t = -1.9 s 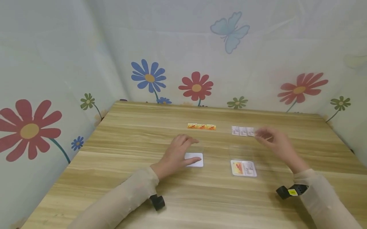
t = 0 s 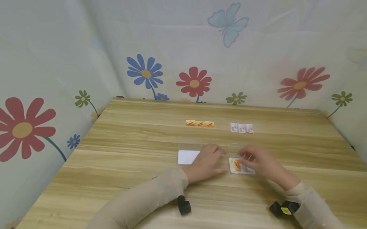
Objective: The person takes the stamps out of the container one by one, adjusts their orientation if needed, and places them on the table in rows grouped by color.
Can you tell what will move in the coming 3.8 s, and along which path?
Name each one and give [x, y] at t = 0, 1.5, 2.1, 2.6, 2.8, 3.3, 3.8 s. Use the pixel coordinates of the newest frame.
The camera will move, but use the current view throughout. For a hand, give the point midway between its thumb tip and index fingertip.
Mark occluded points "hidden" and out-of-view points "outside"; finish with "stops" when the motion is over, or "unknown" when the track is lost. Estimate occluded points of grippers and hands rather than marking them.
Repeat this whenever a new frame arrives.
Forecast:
yellow and red stamp: [236, 166] [237, 166] [237, 167] [238, 166] [238, 166] [240, 164] [241, 160]

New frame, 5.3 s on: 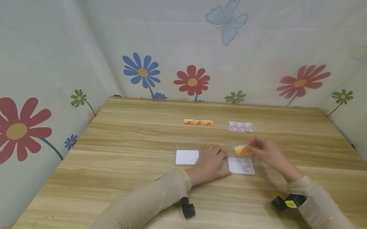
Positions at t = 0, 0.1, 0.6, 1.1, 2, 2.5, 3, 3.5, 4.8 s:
yellow and red stamp: [241, 151] [242, 149] [242, 143] [239, 137] [230, 124] [227, 119] [226, 120] [224, 120] [219, 124]
right hand: [240, 146] [240, 146] [240, 140] [238, 135] [230, 122] [226, 117] [226, 117] [223, 119] [220, 124]

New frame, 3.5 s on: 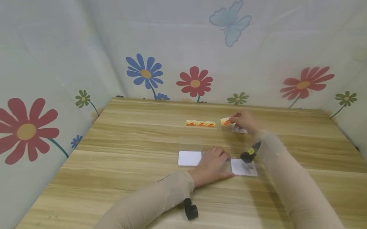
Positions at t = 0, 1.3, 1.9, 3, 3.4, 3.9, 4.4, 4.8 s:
yellow and red stamp: [227, 122] [222, 125] stops

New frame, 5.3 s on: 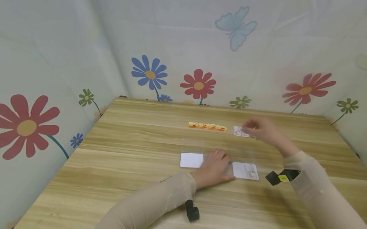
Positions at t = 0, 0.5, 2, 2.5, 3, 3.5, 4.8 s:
right hand: [237, 128] [241, 133] [249, 153] [249, 158] [247, 163] stops

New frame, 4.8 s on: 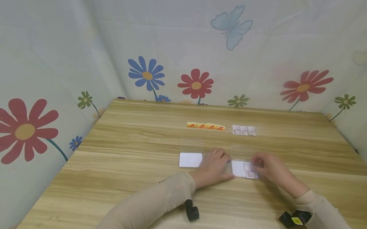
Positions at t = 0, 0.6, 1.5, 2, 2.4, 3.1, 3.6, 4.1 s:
pale purple stamp: [250, 170] [250, 170] [251, 168] [252, 165] [253, 159] [254, 151] [254, 144] [255, 138]
right hand: [246, 164] [247, 164] [248, 161] [248, 157] [249, 152] [249, 144] [249, 136] [251, 131]

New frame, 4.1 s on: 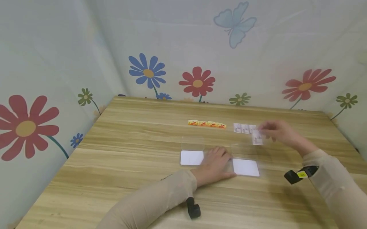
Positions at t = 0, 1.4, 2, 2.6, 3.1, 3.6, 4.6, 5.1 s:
pale purple stamp: [257, 137] [261, 126] [262, 126] [262, 127] [262, 129] stops
right hand: [253, 130] [257, 120] [257, 120] [258, 122] [258, 123] [258, 125] stops

